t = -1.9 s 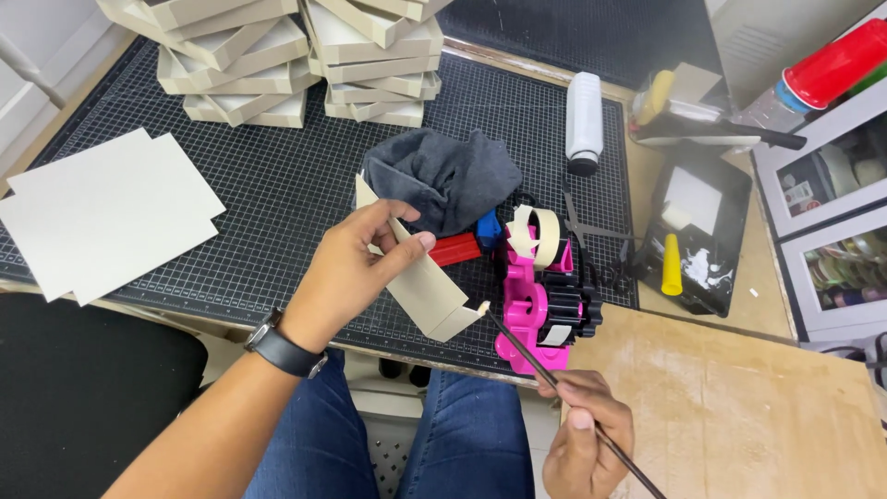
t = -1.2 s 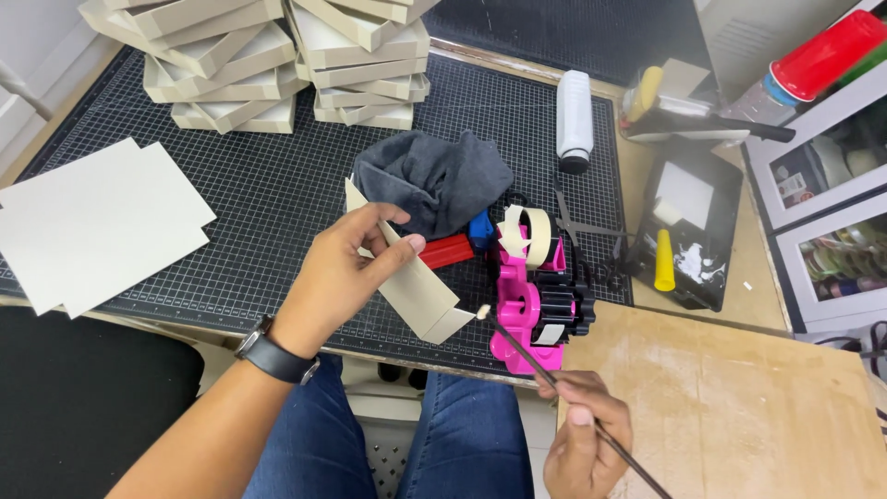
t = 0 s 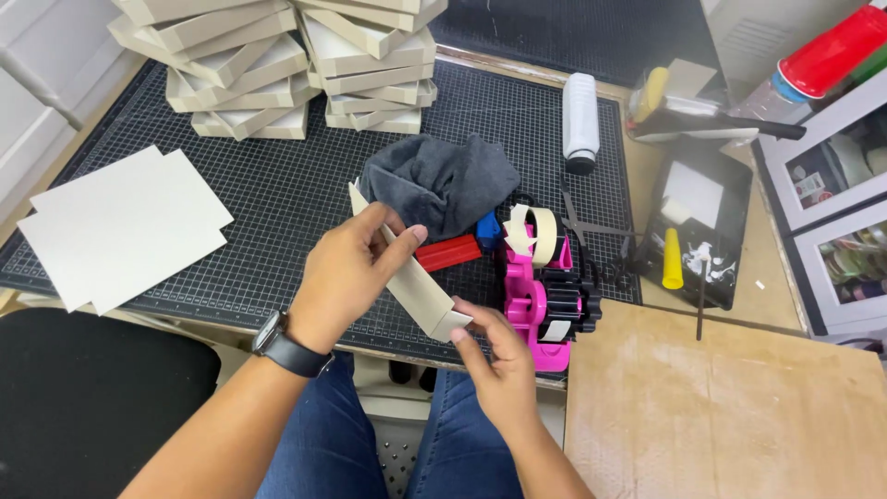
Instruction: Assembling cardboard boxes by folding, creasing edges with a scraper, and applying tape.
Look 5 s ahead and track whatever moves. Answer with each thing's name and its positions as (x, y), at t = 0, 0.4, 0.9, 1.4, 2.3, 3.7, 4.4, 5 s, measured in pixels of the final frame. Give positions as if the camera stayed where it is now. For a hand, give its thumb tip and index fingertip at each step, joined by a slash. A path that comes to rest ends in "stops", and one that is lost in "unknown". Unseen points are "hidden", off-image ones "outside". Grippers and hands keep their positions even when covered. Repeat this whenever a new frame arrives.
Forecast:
folded cardboard box: (414, 284) (382, 276) (363, 320) (359, 314) (323, 295) (368, 279) (374, 276) (375, 275)
left hand: (420, 233)/(399, 249) (364, 239)/(367, 198) (326, 293)/(373, 228) (342, 285)/(376, 246) (371, 276)/(377, 271) (440, 300)/(450, 283) (441, 316)/(455, 282) (442, 317)/(455, 285)
right hand: (459, 331)/(459, 302) (404, 352)/(400, 337) (408, 264)/(458, 210) (445, 271)/(453, 236) (426, 213)/(437, 217) (437, 322)/(451, 290) stops

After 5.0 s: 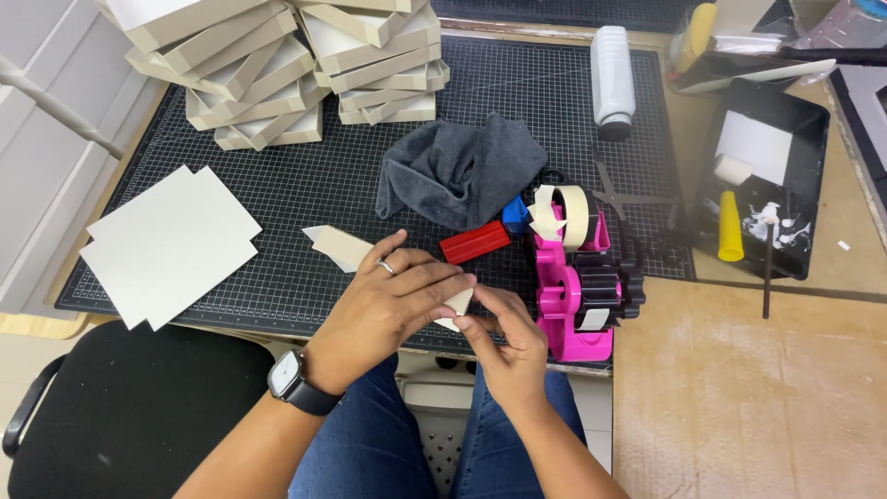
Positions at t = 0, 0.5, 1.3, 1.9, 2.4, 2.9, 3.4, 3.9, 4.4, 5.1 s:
left hand: (462, 315)/(474, 281) (463, 320)/(471, 282) (463, 282)/(473, 274) (452, 284)/(469, 275) (451, 289)/(470, 273) (448, 290)/(472, 274) (449, 291)/(472, 273) (456, 304)/(473, 272) (460, 313)/(473, 277) (461, 312)/(474, 278)

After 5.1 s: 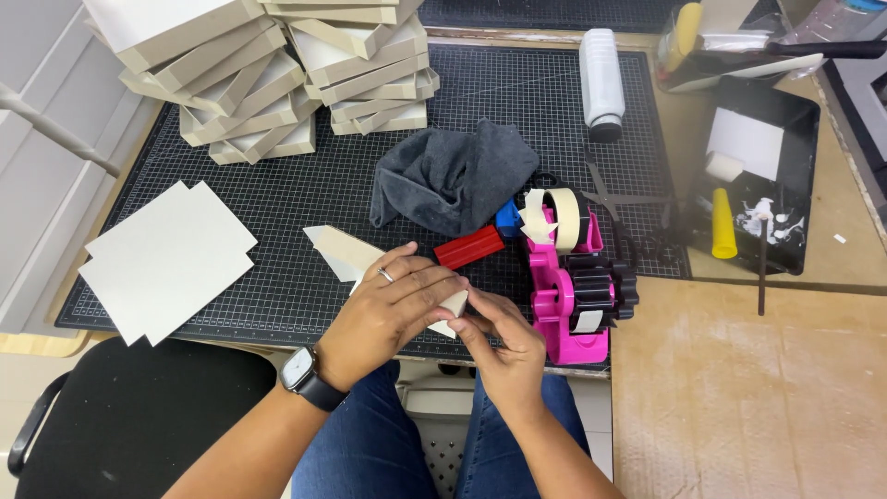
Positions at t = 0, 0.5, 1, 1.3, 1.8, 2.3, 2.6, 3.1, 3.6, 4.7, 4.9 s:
right hand: (456, 324)/(466, 292) (458, 324)/(466, 294) (456, 324)/(468, 293) (457, 323)/(469, 293) (456, 326)/(466, 295) (459, 327)/(481, 289) (457, 332)/(472, 300) (447, 352)/(463, 316) (632, 262)/(614, 251) (593, 281)/(603, 281) (579, 284)/(583, 283)

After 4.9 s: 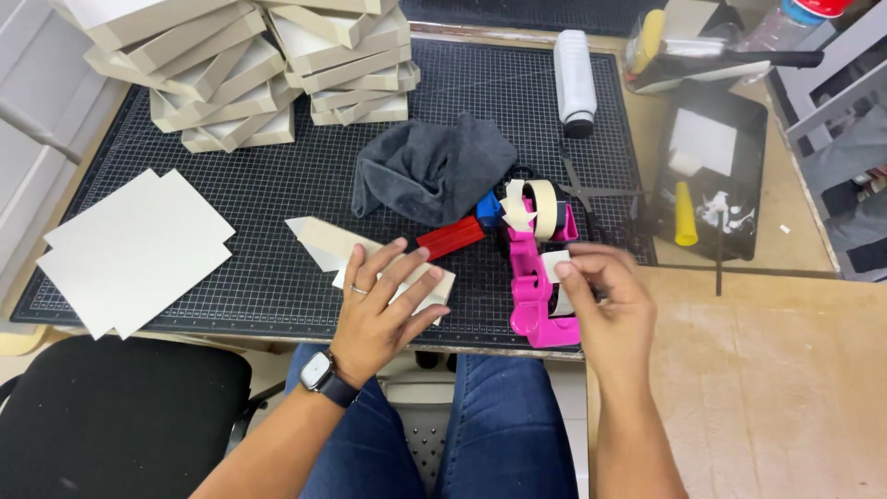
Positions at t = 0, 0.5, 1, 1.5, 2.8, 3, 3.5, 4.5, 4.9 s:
piece of masking tape: (554, 265) (486, 250) (495, 249) (497, 251) (451, 292) (452, 293) (451, 293) (444, 290) hidden
left hand: (448, 308)/(443, 273) (443, 300)/(443, 273) (446, 298)/(444, 271) (442, 298)/(446, 271) (430, 297)/(450, 269) (428, 298)/(452, 275) (431, 297)/(451, 276) (439, 296)/(451, 275) (440, 298)/(451, 277)
right hand: (559, 272)/(562, 271) (445, 310)/(493, 254) (444, 309)/(504, 254) (445, 314)/(504, 254) (460, 288)/(476, 228) (458, 289)/(473, 227) (457, 292)/(468, 235) (455, 291)/(448, 285) (452, 291)/(449, 284)

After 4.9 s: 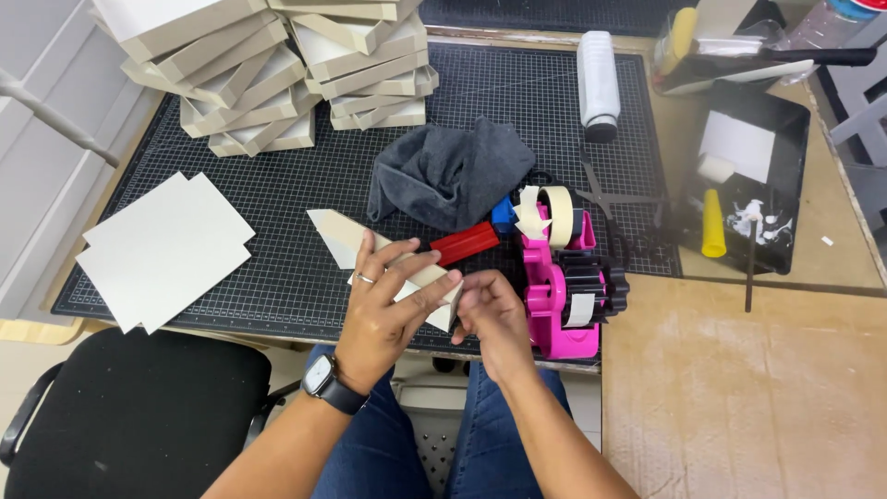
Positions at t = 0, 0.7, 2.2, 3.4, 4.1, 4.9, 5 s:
folded cardboard box: (388, 265) (370, 268) (410, 320) (372, 263) (389, 254) (397, 248) (398, 248)
red plastic scraper: hidden (453, 255) (466, 234) (470, 270) stops
left hand: (448, 297)/(459, 276) (418, 284)/(426, 254) (408, 254)/(416, 235) (390, 191)/(359, 180) (423, 327)/(442, 279) stops
right hand: (463, 291)/(461, 284) (454, 273)/(460, 238) (464, 243)/(470, 206) (392, 339)/(384, 326) (444, 319)/(438, 316) (439, 313)/(433, 317) (439, 313)/(432, 317)

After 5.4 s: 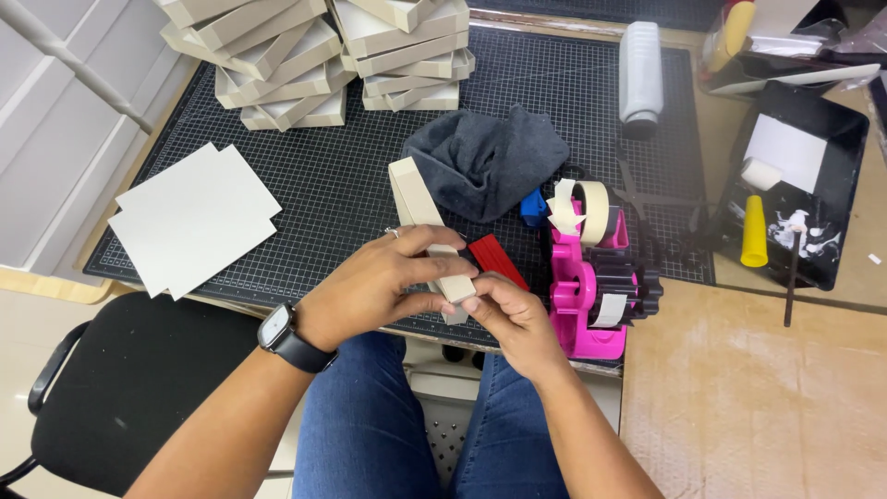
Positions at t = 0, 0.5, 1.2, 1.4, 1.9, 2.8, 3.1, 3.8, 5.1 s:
left hand: (454, 309)/(474, 270) (456, 306)/(474, 266) (463, 305)/(481, 267) (469, 303)/(488, 264) (478, 303)/(497, 261) stops
right hand: (464, 300)/(456, 303) (472, 298)/(471, 289) (475, 293)/(468, 290) (478, 291)/(479, 278) (483, 292)/(486, 283) (485, 293)/(486, 281) (488, 287)/(484, 277) (486, 288)/(480, 283) (486, 287)/(476, 283)

